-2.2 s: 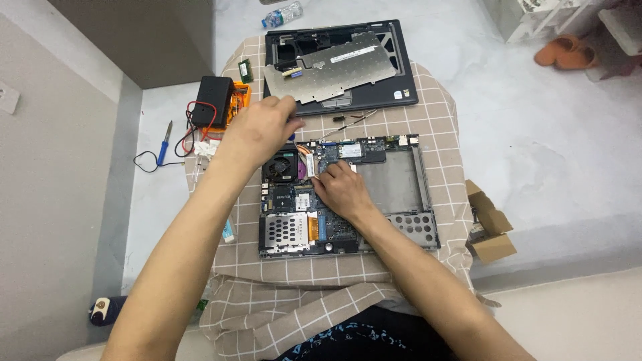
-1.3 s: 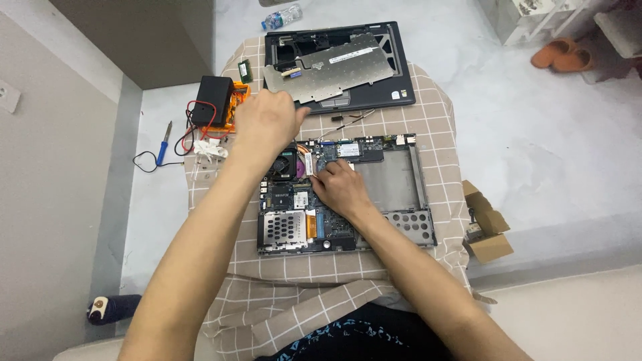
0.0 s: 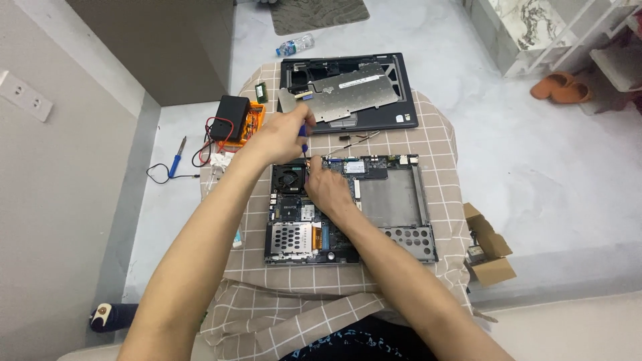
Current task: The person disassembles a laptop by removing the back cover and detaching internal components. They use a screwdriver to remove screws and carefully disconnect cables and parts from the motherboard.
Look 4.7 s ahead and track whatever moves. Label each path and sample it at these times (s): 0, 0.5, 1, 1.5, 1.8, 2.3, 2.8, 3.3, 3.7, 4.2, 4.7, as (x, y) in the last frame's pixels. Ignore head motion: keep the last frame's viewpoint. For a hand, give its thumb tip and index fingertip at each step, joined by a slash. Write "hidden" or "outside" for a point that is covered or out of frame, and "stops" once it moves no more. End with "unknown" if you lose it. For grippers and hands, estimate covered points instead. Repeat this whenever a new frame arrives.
blue-handled screwdriver: (303, 142) (299, 146) (298, 144) (299, 146) (300, 147) (325, 177) (329, 169) (329, 173) (329, 169) (325, 177) hidden
left hand: (303, 142)/(309, 128) (310, 130)/(298, 121) (311, 132)/(294, 122) (313, 134)/(319, 119) (311, 125)/(291, 124) (340, 160)/(324, 160) (345, 167)/(328, 162) (346, 157)/(329, 157) (341, 164)/(332, 160) (323, 174)/(325, 159) (353, 160)/(319, 157)
right hand: (312, 184)/(315, 177) (312, 184)/(315, 177) (310, 182)/(315, 175) (309, 185)/(317, 175) (326, 205)/(330, 191) (336, 199)/(335, 195) (336, 198)/(338, 195) (336, 198)/(338, 194) (338, 198)/(339, 196) (337, 198)/(339, 195) (319, 183)/(327, 174)

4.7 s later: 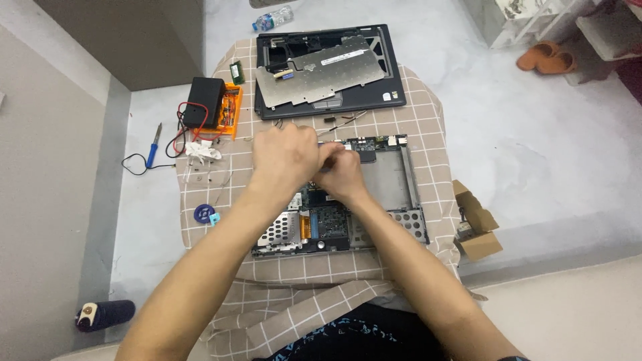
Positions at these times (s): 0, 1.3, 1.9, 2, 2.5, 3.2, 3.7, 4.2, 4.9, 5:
blue-handled screwdriver: hidden (315, 156) (313, 166) (311, 167) (315, 155) (312, 161) (309, 166) (325, 155) (339, 147) (363, 142)
left hand: (338, 146)/(301, 143) (314, 168)/(321, 140) (320, 153)/(296, 148) (324, 147)/(295, 147) (313, 168)/(320, 141) (330, 155)/(307, 146) (302, 147)/(296, 145) (303, 165)/(305, 166) (305, 184)/(311, 174) (307, 178)/(310, 170)
right hand: (303, 170)/(311, 160) (313, 175)/(315, 175) (305, 175)/(309, 167) (310, 176)/(309, 165) (308, 173)/(315, 170) (309, 174)/(307, 170) (296, 177)/(302, 158) (317, 165)/(312, 161) (340, 153)/(352, 122) (364, 147)/(377, 128)

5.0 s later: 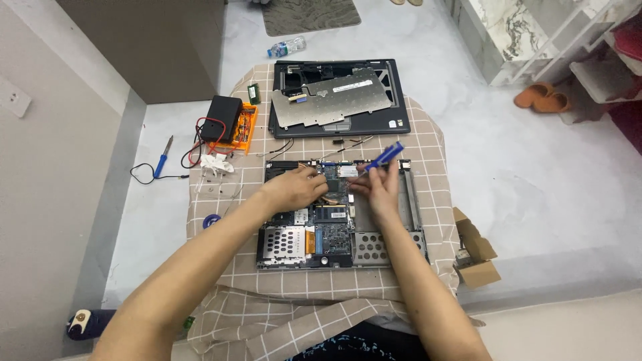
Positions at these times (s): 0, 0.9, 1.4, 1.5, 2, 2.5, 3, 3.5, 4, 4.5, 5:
blue-handled screwdriver: (372, 164) (371, 169) (369, 170) (370, 170) (383, 164) (298, 165) (308, 159) (317, 153) (325, 147) stops
left hand: (317, 195)/(320, 188) (304, 195)/(314, 180) (300, 203)/(305, 194) (301, 202)/(306, 192) (304, 200)/(306, 187) (311, 170)/(317, 154) (323, 153)/(326, 135) (328, 151)/(331, 133) (321, 152)/(335, 136) (355, 130)/(331, 130) (327, 145)/(333, 125)
right hand: (373, 169)/(385, 152) (374, 173)/(385, 160) (373, 173)/(384, 159) (373, 172)/(384, 160) (380, 168)/(401, 154) (312, 199)/(326, 178) (317, 197)/(324, 193) stops

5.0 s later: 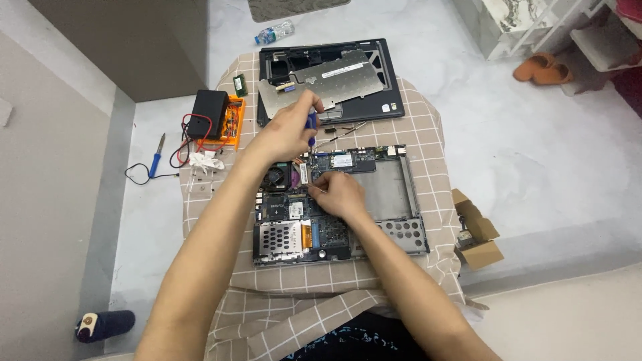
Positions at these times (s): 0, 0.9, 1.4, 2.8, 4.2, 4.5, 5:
blue-handled screwdriver: (312, 135) (303, 130) (280, 135) (282, 127) (250, 133) (220, 134) (259, 173)
heatsink with copper heat pipes: (303, 173) (302, 173) (301, 173) (301, 172) (294, 167) (290, 162) (320, 147)
left hand: (313, 136)/(317, 114) (303, 138)/(309, 101) (279, 140)/(283, 107) (282, 136)/(283, 98) (249, 126)/(224, 99) (206, 124)/(169, 108) (248, 164)/(224, 159)
right hand: (309, 189)/(315, 188) (305, 190)/(311, 188) (304, 192)/(311, 189) (304, 191)/(312, 188) (293, 173)/(300, 174) (289, 165)/(297, 168) (321, 153)/(327, 153)

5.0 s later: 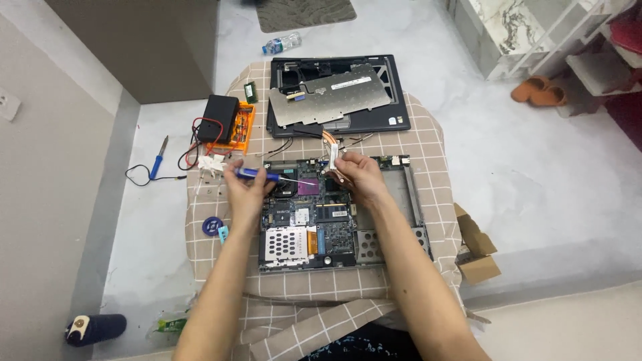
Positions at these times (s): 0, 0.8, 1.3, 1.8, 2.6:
blue-handled screwdriver: (271, 178) (256, 187) stops
heatsink with copper heat pipes: (332, 155) (311, 177) (318, 235) (332, 263) (333, 249)
left hand: (262, 169)/(238, 163) (307, 186)/(311, 162) (326, 245)/(325, 222) (326, 269)/(342, 250) (359, 257)/(345, 228)
right hand: (334, 161)/(340, 161) (336, 178)/(327, 182) (374, 230)/(373, 225) (394, 251)/(394, 248) (378, 257)/(395, 215)

